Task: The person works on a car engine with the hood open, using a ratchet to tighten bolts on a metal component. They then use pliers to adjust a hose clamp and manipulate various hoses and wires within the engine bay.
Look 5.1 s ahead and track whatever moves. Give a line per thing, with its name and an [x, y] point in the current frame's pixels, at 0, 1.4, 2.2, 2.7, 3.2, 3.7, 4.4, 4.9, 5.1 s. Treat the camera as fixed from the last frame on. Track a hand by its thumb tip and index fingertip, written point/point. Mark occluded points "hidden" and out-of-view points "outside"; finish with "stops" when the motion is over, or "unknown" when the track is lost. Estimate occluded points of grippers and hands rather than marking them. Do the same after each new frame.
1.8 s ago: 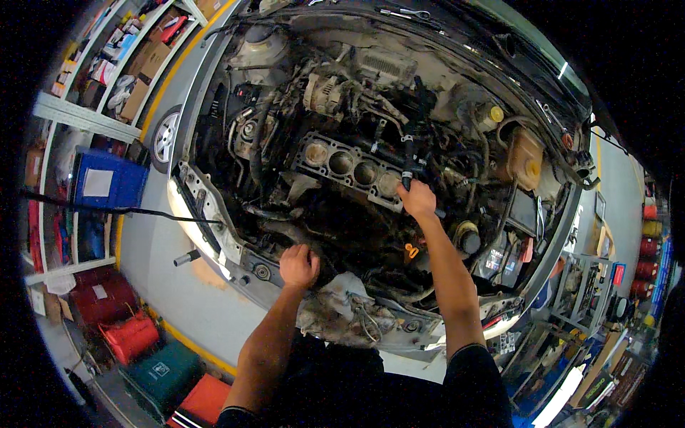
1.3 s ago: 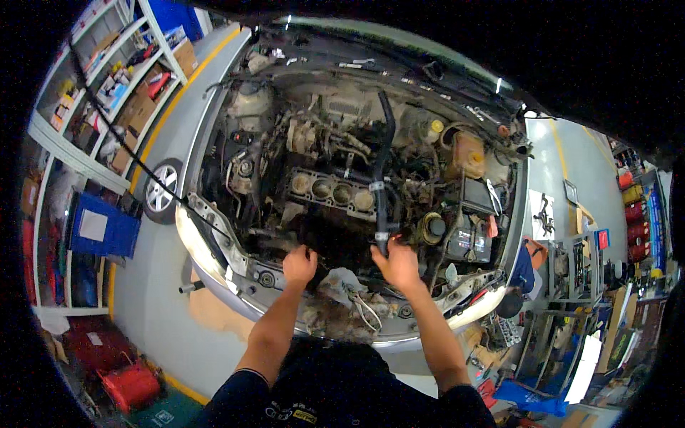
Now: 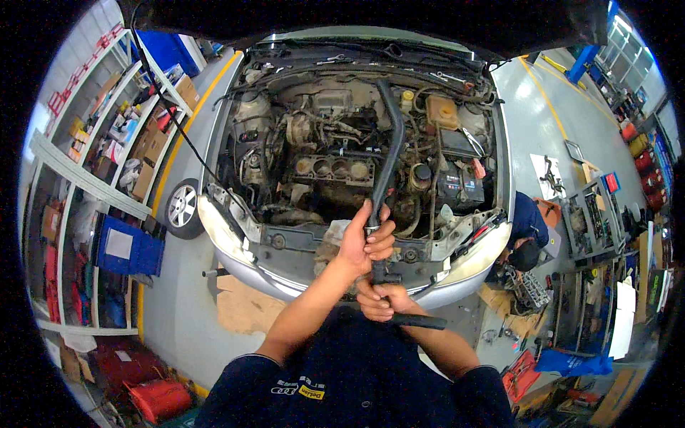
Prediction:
black rubber coolant hose with clamps: [376, 214] [392, 214] [416, 212] [397, 175] [401, 171] [382, 187] [395, 206] [385, 203] [375, 205]
left hand: [365, 199]/[381, 217] [387, 194]/[398, 208] [381, 273]/[385, 268] [388, 165]/[401, 180] [406, 167]/[407, 188] [387, 183]/[383, 206] [370, 196]/[386, 205] [376, 201]/[380, 217] [375, 204]/[374, 224]
right hand: [380, 282]/[376, 296] [404, 249]/[395, 256] [414, 251]/[412, 253] [400, 248]/[395, 251] [413, 253]/[412, 250] [412, 262]/[387, 274] [412, 244]/[396, 243] [405, 239]/[390, 244] [393, 245]/[383, 248]

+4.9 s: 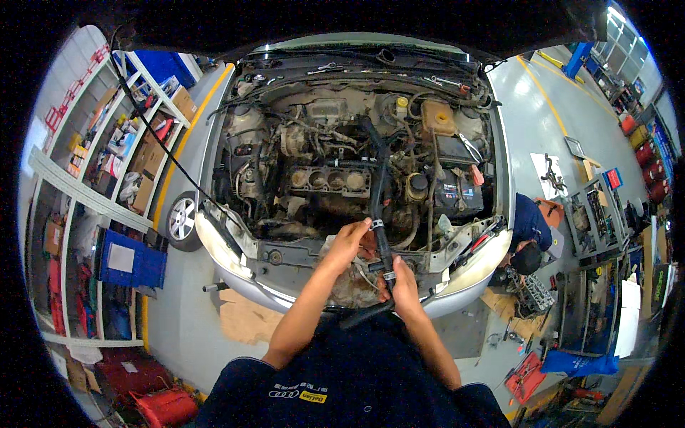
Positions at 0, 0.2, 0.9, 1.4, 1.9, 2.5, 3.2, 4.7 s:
black rubber coolant hose with clamps: [377, 220] [366, 222] [364, 226] [363, 226] [355, 214] [350, 214] [353, 217] [368, 218]
left hand: [367, 219]/[372, 234] [366, 222]/[366, 242] [366, 230]/[361, 246] [364, 229]/[359, 241] [356, 214]/[351, 231] [341, 192]/[356, 196] [344, 200]/[361, 207] [365, 204]/[370, 217]
right hand: [398, 257]/[383, 261] [386, 262]/[376, 265] [370, 261]/[366, 268] [378, 247]/[373, 249] [364, 255]/[367, 252] [371, 245]/[369, 255] [381, 268]/[368, 272] [370, 271]/[375, 281]

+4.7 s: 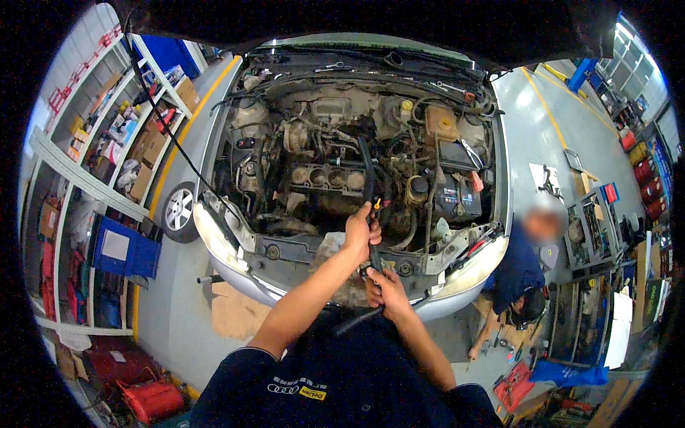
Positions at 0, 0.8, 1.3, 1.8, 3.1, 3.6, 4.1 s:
black rubber coolant hose with clamps: [370, 217] [383, 223] [379, 219] [383, 226] [378, 221] [380, 221] [386, 215]
left hand: [368, 203]/[372, 217] [380, 200]/[391, 211] [384, 203]/[385, 218] [381, 200]/[395, 214] [390, 216]/[386, 227] [392, 218]/[387, 228] [355, 220]/[353, 225]
right hand: [369, 270]/[374, 280] [380, 264]/[380, 273] [375, 265]/[379, 276] [377, 268]/[382, 274] [373, 267]/[377, 277] [373, 267]/[378, 278] [384, 246]/[386, 259]

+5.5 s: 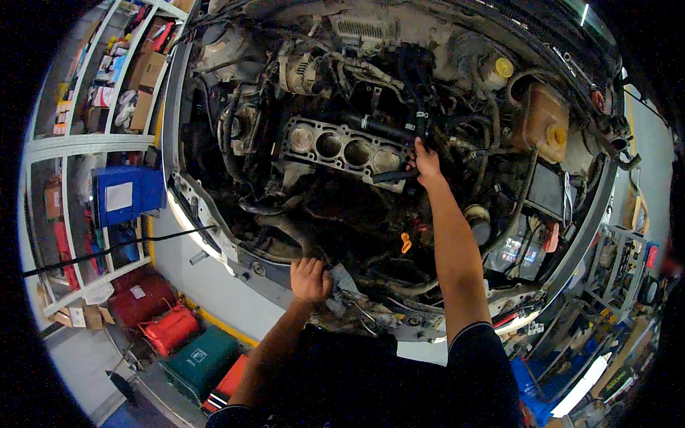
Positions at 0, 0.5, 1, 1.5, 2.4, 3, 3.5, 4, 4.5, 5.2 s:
black rubber coolant hose with clamps: [422, 116] [426, 116] [425, 122] [423, 126] [416, 129] [421, 122] [423, 124] [415, 137] [419, 137] [427, 133]
left hand: [327, 272]/[323, 263] [328, 274]/[323, 265] [345, 206]/[340, 197] [407, 56]/[391, 47] [401, 60]/[396, 60] [395, 63]/[393, 61] [402, 59]/[397, 60] [399, 52]/[391, 52] [399, 60]/[400, 61] [301, 273]/[294, 282]
right hand: [419, 139]/[417, 150] [422, 139]/[419, 154] [422, 144]/[418, 155] [418, 152]/[413, 164] [413, 155]/[408, 165] [419, 143]/[415, 149] [420, 144]/[418, 151] [411, 157]/[413, 156] [416, 155]/[417, 161] [329, 327]/[335, 317]

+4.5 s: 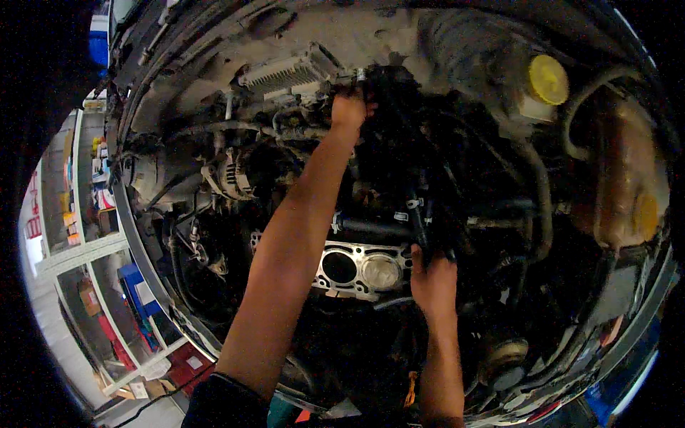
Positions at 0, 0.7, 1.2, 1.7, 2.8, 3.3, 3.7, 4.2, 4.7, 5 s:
black rubber coolant hose with clamps: [414, 203] [417, 219] [417, 219] hidden hidden hidden hidden hidden hidden hidden
left hand: [352, 92]/[355, 91] [307, 410]/[305, 412] outside [351, 422]/[351, 414] outside outside outside outside outside outside
right hand: [410, 252]/[415, 255] outside outside outside outside outside outside outside outside outside

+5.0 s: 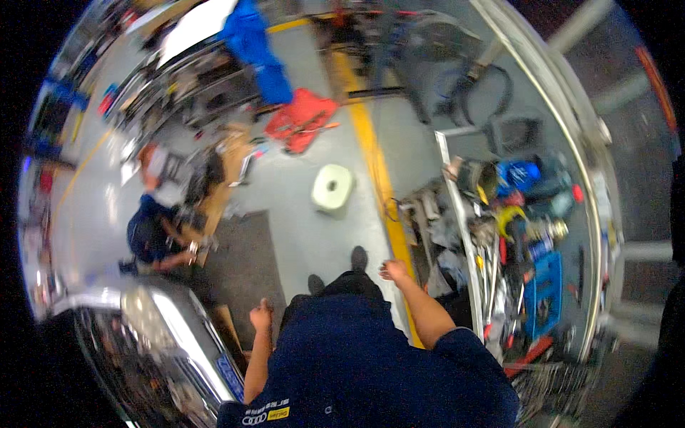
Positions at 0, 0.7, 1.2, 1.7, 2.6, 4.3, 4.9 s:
left hand: [263, 300]/[268, 310] [276, 251]/[274, 248] [296, 261]/[293, 256] [285, 346]/[286, 347] [262, 353]/[265, 355] [239, 155]/[240, 158] [257, 147]/[258, 149]
right hand: [380, 261]/[378, 263] [381, 313]/[378, 312] [370, 328]/[372, 326] [397, 261]/[400, 265] [344, 273]/[346, 277] [289, 146]/[293, 151] [283, 138]/[284, 140]

